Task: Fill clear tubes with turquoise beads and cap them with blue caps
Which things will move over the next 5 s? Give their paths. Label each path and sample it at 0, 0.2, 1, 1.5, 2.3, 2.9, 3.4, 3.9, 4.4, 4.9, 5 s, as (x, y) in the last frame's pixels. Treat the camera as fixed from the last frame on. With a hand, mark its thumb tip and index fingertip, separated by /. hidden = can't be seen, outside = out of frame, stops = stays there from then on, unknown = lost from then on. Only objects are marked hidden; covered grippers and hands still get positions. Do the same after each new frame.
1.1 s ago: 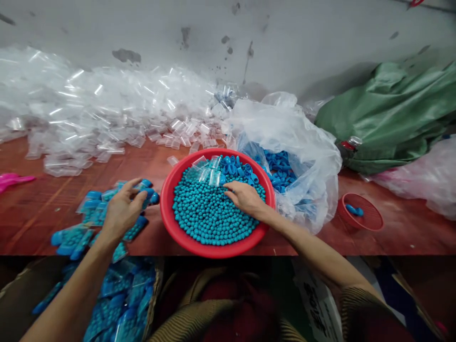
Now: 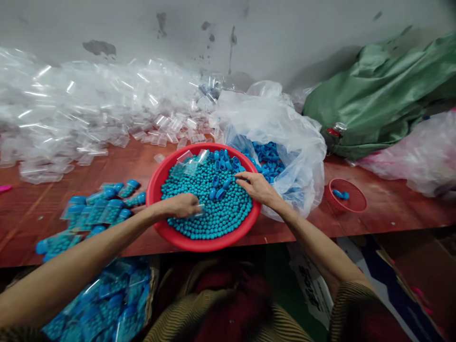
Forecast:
clear plastic tube: (195, 209) (212, 204) (208, 200) (205, 200) (208, 201) (209, 202) (208, 199) (206, 200) stops
blue cap: hidden hidden hidden (225, 186) (213, 194) (213, 196) (213, 191) (211, 194) (211, 197) stops
left hand: (202, 208)/(197, 212) (216, 212)/(211, 209) (217, 195)/(211, 198) (213, 196)/(208, 197) (213, 199)/(212, 188) (213, 203)/(215, 189) (213, 200)/(213, 183) (213, 203)/(214, 185) (213, 204)/(215, 190) stops
right hand: (236, 180)/(231, 176) (232, 181)/(227, 178) (225, 183)/(225, 181) (226, 192)/(221, 186) (218, 197)/(210, 193) (217, 200)/(214, 199) (216, 194)/(211, 194) (215, 198)/(212, 204) (216, 203)/(214, 211) stops

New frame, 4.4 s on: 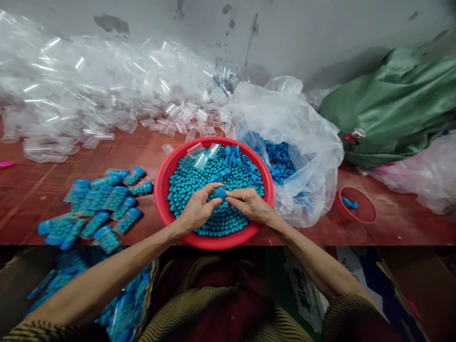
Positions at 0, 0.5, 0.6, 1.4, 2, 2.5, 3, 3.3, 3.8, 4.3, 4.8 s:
clear plastic tube: (216, 199) (216, 198) (219, 199) (216, 194) (217, 197) (183, 185) (168, 186) (159, 187) (145, 188) stops
blue cap: (221, 193) (222, 194) (224, 193) (221, 189) (217, 188) (188, 180) (172, 187) (163, 191) (148, 197) stops
clear plastic tube: hidden hidden hidden hidden hidden hidden hidden (201, 157) (208, 198) (224, 197) (216, 193)
left hand: (223, 201)/(226, 187) (225, 201)/(225, 188) (227, 201)/(226, 188) (226, 199)/(222, 179) (224, 193)/(221, 187) (191, 186)/(191, 174) (180, 168)/(179, 158) (198, 164)/(196, 153) (209, 207)/(210, 199) (231, 201)/(229, 197) (222, 189)/(220, 186)
right hand: (228, 200)/(224, 208) (228, 199)/(224, 205) (230, 198)/(228, 207) (225, 188)/(220, 184) (208, 212)/(215, 182) (214, 213)/(213, 183) (213, 181)/(211, 173) (229, 178)/(225, 169) (234, 179)/(234, 172) (243, 184)/(242, 179) (233, 197)/(227, 192)

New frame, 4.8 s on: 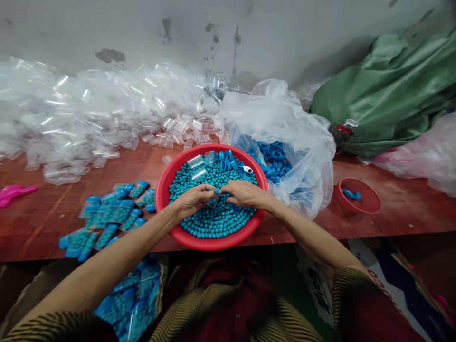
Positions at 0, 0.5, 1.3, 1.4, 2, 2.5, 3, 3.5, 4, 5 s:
clear plastic tube: (212, 197) (213, 198) (217, 198) (218, 198) (221, 199) (217, 193) (222, 189) (222, 189) (211, 198) (211, 198)
blue cap: hidden hidden hidden hidden hidden (232, 179) (234, 176) (233, 181) (229, 197) (225, 195)
left hand: (217, 193)/(216, 190) (211, 201)/(213, 196) (213, 199)/(209, 189) (215, 198)/(211, 191) (231, 198)/(225, 200) (225, 193)/(220, 195) (232, 188)/(227, 190) (226, 194)/(220, 192) (218, 193)/(213, 193) (216, 195)/(216, 190)
right hand: (230, 199)/(223, 195) (230, 193)/(228, 191) (238, 178)/(234, 173) (238, 180)/(233, 174) (240, 176)/(234, 171) (237, 182)/(231, 177) (240, 179)/(234, 174) (233, 186)/(227, 180) (239, 194)/(228, 190) (229, 198)/(224, 199)

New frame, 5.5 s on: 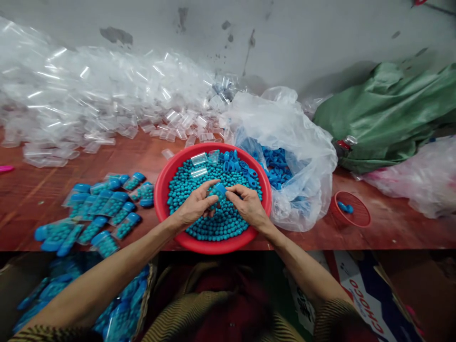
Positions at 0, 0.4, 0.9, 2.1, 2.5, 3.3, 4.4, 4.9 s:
clear plastic tube: (214, 196) (213, 197) (214, 194) (132, 186) (142, 195) stops
blue cap: (220, 190) (216, 192) (218, 190) (139, 180) (147, 186) stops
clear plastic tube: (199, 172) (199, 172) (199, 172) (199, 172) (198, 173) (203, 183) (217, 196) (219, 197)
left hand: (223, 196)/(220, 181) (221, 194)/(220, 186) (222, 196)/(219, 182) (143, 186)/(140, 175) (193, 175)/(191, 170) (204, 192)/(202, 178) (216, 203)/(214, 194) (218, 202)/(216, 200)
right hand: (227, 193)/(222, 194) (223, 197)/(216, 200) (224, 190)/(221, 175) (229, 172)/(222, 168) (224, 171)/(224, 172) (228, 190)/(229, 190) (228, 186)/(226, 179) (229, 192)/(227, 193)

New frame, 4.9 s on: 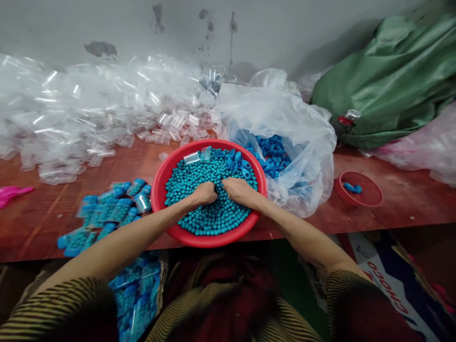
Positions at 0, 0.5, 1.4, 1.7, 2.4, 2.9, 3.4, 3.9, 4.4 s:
clear plastic tube: (216, 193) (217, 188) (214, 188) (212, 192) (213, 185) (213, 196) (141, 187) (137, 185) (137, 185)
blue cap: hidden (223, 175) (217, 182) (214, 186) (216, 180) (182, 181) (146, 182) (144, 180) (144, 180)
clear plastic tube: (192, 158) (192, 158) (192, 158) (192, 158) (192, 158) (192, 158) (192, 158) (193, 156) (190, 170)
left hand: (216, 198)/(213, 195) (222, 189)/(217, 189) (219, 189)/(217, 176) (220, 189)/(217, 181) (218, 188)/(215, 173) (216, 189)/(216, 183) (147, 185)/(144, 176) (195, 160)/(194, 154) (193, 174)/(191, 171)
right hand: (225, 187)/(224, 188) (225, 180)/(219, 173) (221, 183)/(216, 186) (219, 188)/(215, 191) (215, 189)/(212, 172) (202, 207)/(204, 173) (211, 192)/(209, 176) (213, 177)/(210, 174) (218, 153)/(217, 155)

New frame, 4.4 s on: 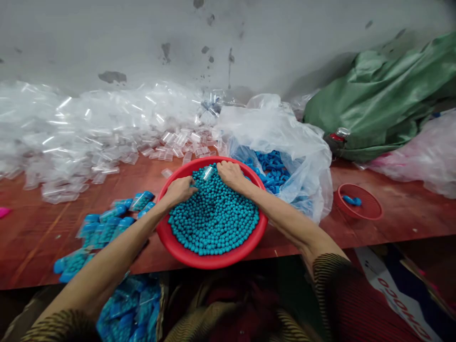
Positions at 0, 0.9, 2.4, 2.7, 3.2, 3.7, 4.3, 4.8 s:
clear plastic tube: (194, 186) (215, 203) (204, 210) (209, 209) (206, 207) (208, 208) stops
blue cap: hidden hidden hidden hidden (223, 189) (211, 203) stops
left hand: (196, 190)/(194, 186) (219, 201)/(217, 198) (210, 202)/(208, 202) (209, 203)/(209, 199) (208, 203)/(208, 200) (214, 210)/(214, 198) (212, 212)/(217, 199) (213, 210)/(216, 202)
right hand: (221, 170)/(219, 171) (233, 183)/(231, 177) (235, 181)/(230, 179) (228, 195)/(232, 190) (223, 196)/(222, 195) (212, 206)/(220, 213) (215, 212)/(223, 218) (213, 211)/(221, 217)

